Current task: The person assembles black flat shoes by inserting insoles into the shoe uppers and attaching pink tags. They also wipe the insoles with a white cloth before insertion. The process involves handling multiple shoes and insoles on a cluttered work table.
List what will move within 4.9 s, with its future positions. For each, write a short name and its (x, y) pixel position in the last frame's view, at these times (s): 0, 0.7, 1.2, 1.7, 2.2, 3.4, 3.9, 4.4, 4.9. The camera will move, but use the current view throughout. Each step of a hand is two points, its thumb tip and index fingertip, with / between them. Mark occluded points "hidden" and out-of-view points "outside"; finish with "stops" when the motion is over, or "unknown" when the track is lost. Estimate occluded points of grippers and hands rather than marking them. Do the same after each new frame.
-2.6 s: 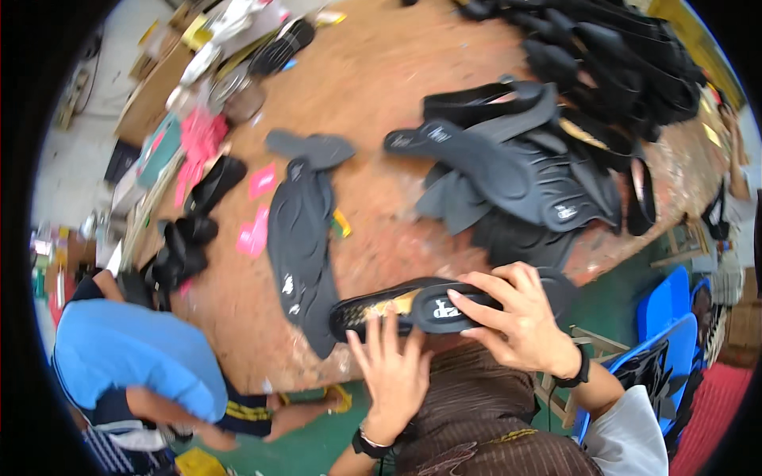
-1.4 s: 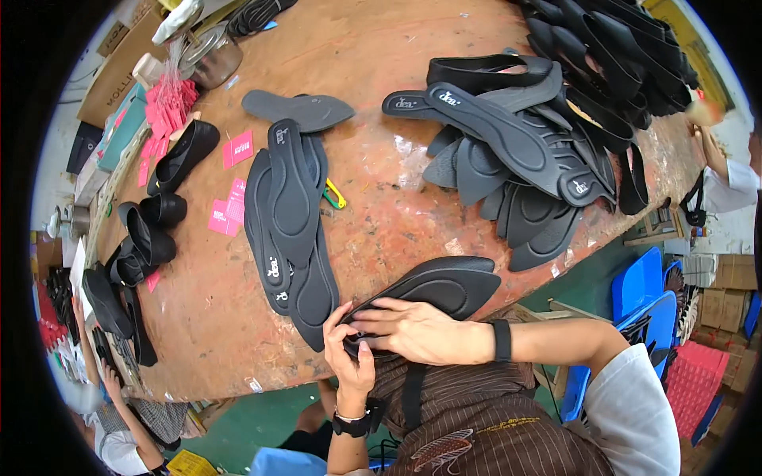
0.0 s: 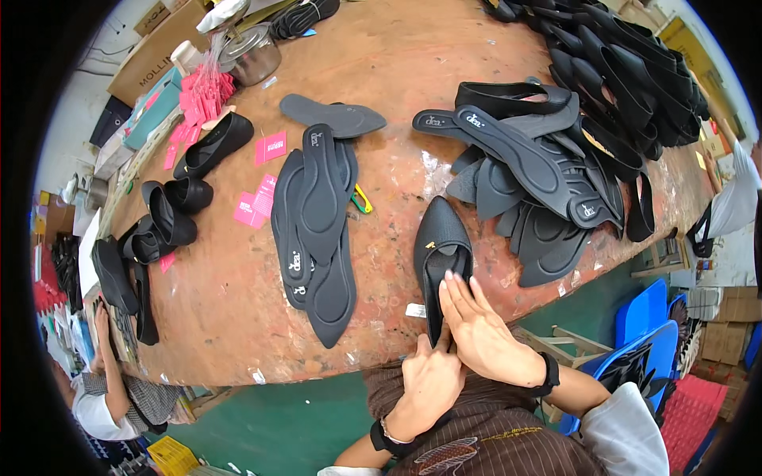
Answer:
black pointed flat shoe: (442, 262) (426, 267) (368, 261) (296, 253) (221, 243) stops
black pointed flat shoe: (510, 98) (510, 98) (510, 98) (510, 98) (510, 98) (510, 98) (510, 98) (519, 107) (425, 278)
black logo insole: (514, 155) (514, 155) (511, 159) (534, 133) (542, 147) hidden (699, 169) (599, 235) (546, 263)
black logo insole: (441, 123) (441, 123) (432, 131) (370, 86) (346, 152) (302, 139) stops
grey pointed insole: (548, 121) (548, 121) (548, 121) (542, 122) (549, 130) (403, 101) stops
grey pointed insole: hidden hidden hidden hidden hidden hidden (489, 211) (332, 164) (332, 164)
left hand: (465, 361)/(454, 342) (457, 360)/(449, 337) (274, 212)/(256, 172) (513, 210)/(481, 132) (479, 180)/(465, 148) (558, 229)/(583, 167) (482, 231)/(498, 179) (460, 120)/(466, 97) (366, 352)/(353, 358)
right hand: (447, 301)/(441, 254) (428, 270)/(439, 264) (489, 176)/(505, 136) (523, 190)/(532, 129) (563, 202)/(551, 129) unknown

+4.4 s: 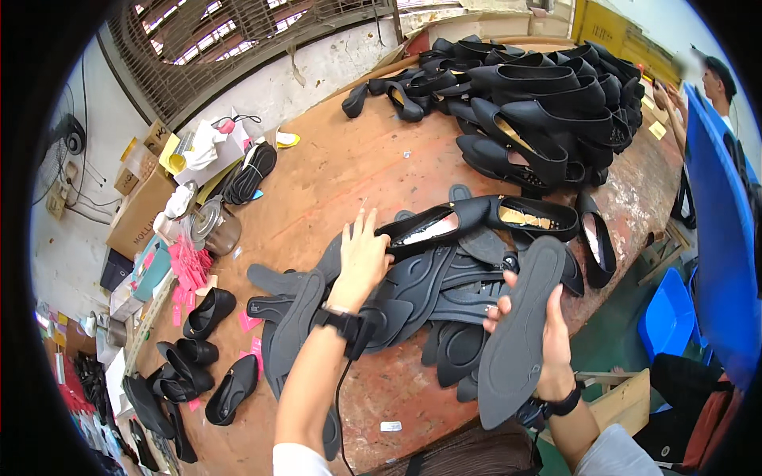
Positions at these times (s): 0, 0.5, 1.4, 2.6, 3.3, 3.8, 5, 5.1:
black pointed flat shoe: (431, 227) (366, 411) (356, 423) (361, 415) (354, 411) (351, 409) (248, 389) (248, 389)
black logo insole: (522, 331) (459, 381) (403, 423) (404, 409) (400, 412) hidden hidden hidden
pile of black insoles: (438, 292) (438, 292) (438, 292) (438, 292) (438, 292) (438, 292) (333, 256) (334, 256)
left hand: (386, 258)/(385, 236) (347, 461)/(336, 466) (380, 471)/(333, 451) (445, 456)/(429, 436) (441, 456)/(424, 442) (436, 459)/(425, 449) (195, 406)/(181, 403) (194, 404)/(179, 401)
right hand: (565, 280)/(509, 271) (477, 411)/(459, 377) (378, 464)/(364, 456) (390, 400)/(379, 366) (395, 409)/(379, 381) (390, 405)/(381, 383) (402, 278)/(402, 250) (435, 268)/(435, 244)

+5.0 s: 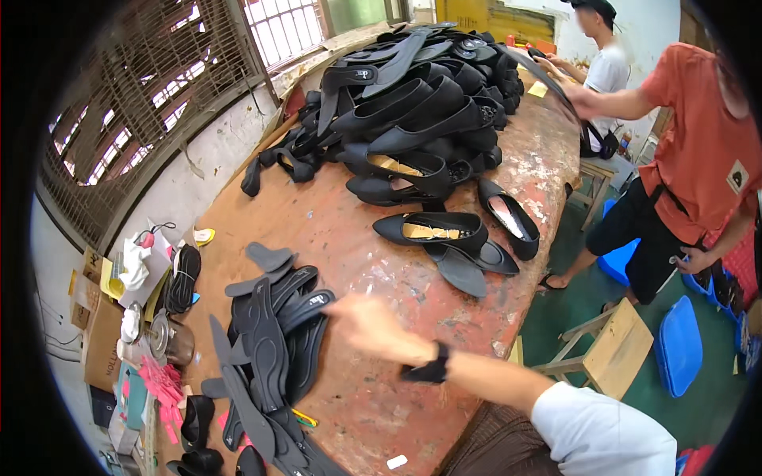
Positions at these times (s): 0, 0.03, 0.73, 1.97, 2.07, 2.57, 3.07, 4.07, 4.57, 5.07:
insole with grey underside: hidden hidden hidden (381, 394) (370, 413) (299, 425) (363, 455) (357, 454) (350, 395) (400, 341)
insole with grey underside: hidden hidden hidden (336, 340) (311, 360) (303, 397) (297, 430) (282, 425) (255, 455) outside
grey pointed insole: (457, 269) (457, 269) (461, 285) (413, 440) (405, 452) outside outside outside outside outside
black logo insole: hidden hidden hidden hidden hidden hidden (400, 463) (383, 468) (344, 464) outside
left hand: outside outside (312, 375)/(287, 354) (354, 382)/(367, 350) (361, 419)/(345, 372) (384, 474)/(339, 431) outside/(325, 447) outside/(296, 450) outside/(274, 466) outside
right hand: (342, 330)/(332, 306) (367, 309)/(358, 288) (415, 251)/(440, 219) (396, 410)/(390, 365) (393, 424)/(376, 381) (395, 450)/(370, 439) (385, 440)/(378, 435) (365, 422)/(365, 421) (371, 366)/(363, 371) (422, 299)/(420, 311)

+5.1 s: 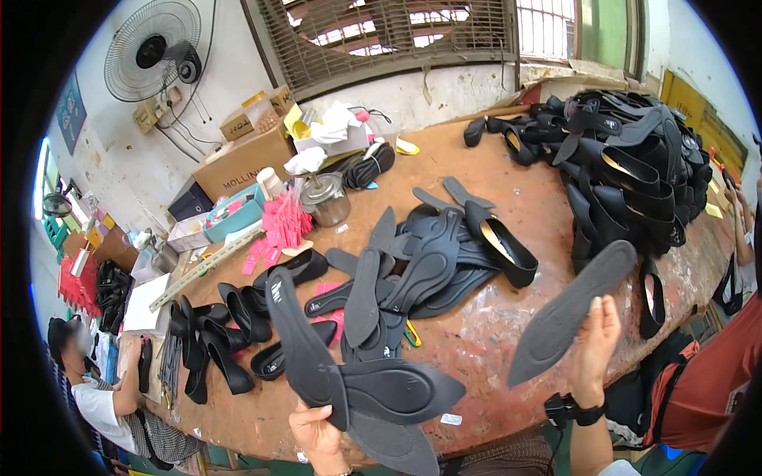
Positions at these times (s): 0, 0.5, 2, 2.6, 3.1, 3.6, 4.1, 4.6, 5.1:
insole with grey underside: (571, 313) (530, 294) (546, 315) stops
insole with grey underside: (305, 351) (356, 354) (520, 326) (500, 330) stops
grey pointed insole: (387, 440) (427, 445) (407, 455) (431, 442) (425, 424) (386, 405) (389, 415) (355, 414) (384, 270)
black logo insole: (393, 390) (430, 400) (397, 421) (421, 407) (444, 384) (423, 385) (527, 349) (665, 246) (453, 387)
left hand: (329, 413)/(313, 354) (332, 391)/(358, 363) (316, 410)/(340, 378) (435, 439)/(429, 417) (442, 436)/(425, 397) (399, 427)/(387, 398) (372, 440)/(374, 428) (332, 431)/(333, 418) (385, 299)/(355, 277)
right hand: (596, 297)/(589, 305) (550, 295)/(547, 268) (521, 318)/(531, 289) (439, 429)/(433, 372) (440, 406)/(449, 360) (470, 406)/(458, 406) (581, 338)/(573, 365) (667, 305)/(669, 308) (474, 418)/(465, 408)

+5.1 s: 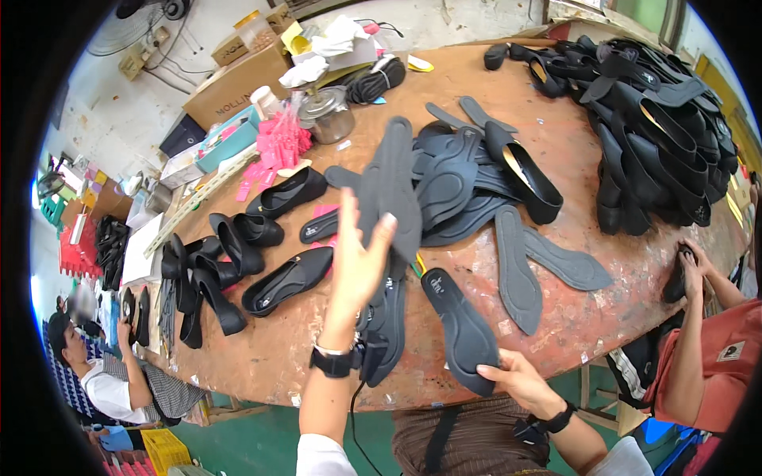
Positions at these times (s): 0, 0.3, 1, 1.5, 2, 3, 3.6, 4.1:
grey pointed insole: (391, 190) (409, 196) stops
white cloth: hidden hidden (278, 70) (287, 80) (293, 88) (300, 86) hidden hidden
left hand: (390, 224)/(356, 197) (461, 359)/(461, 334) (344, 365)/(322, 347) (320, 369)/(301, 357) (319, 370)/(301, 358) (325, 373)/(307, 356) (313, 365)/(299, 350) (313, 370)/(297, 355)
right hand: (480, 368)/(471, 355) (482, 375)/(486, 366) (456, 157)/(459, 146) (315, 85)/(307, 78) (328, 92)/(321, 93) (327, 89)/(320, 91) (315, 87)/(318, 84) (298, 69)/(293, 66)

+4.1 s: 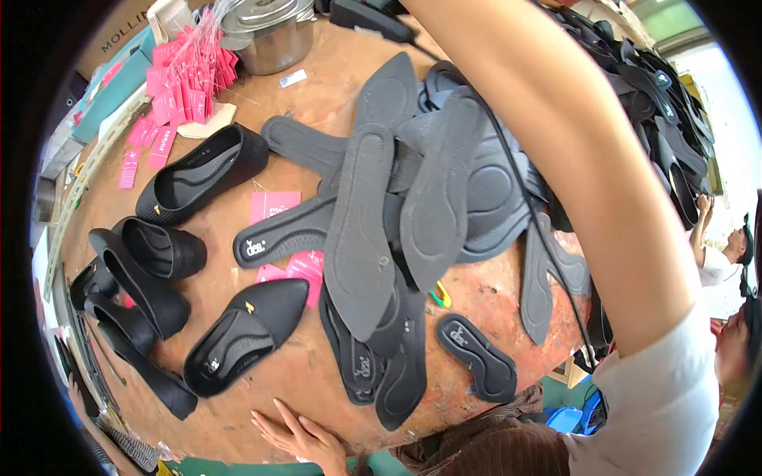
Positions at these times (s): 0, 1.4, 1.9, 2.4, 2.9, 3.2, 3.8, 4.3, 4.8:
black logo insole: (477, 358) (477, 355) (479, 360) (482, 358) (479, 357) (480, 357) (469, 348) (465, 353) (466, 344)
white cloth: hidden (511, 383) (512, 368) (519, 370) (515, 367) (501, 389) (505, 369) (492, 340) (500, 358)
left hand: (301, 417)/(271, 401) (454, 353)/(462, 313) (455, 354)/(460, 313) (455, 355)/(462, 314) (453, 353)/(461, 312) (446, 347)/(461, 313) (442, 342)/(462, 313) stops
right hand: outside (501, 389)/(497, 374) (503, 384)/(500, 364) (507, 382)/(507, 363) (503, 384)/(501, 362) (493, 393)/(489, 376) (487, 367)/(484, 347) (482, 361)/(484, 345) (481, 361)/(480, 341)

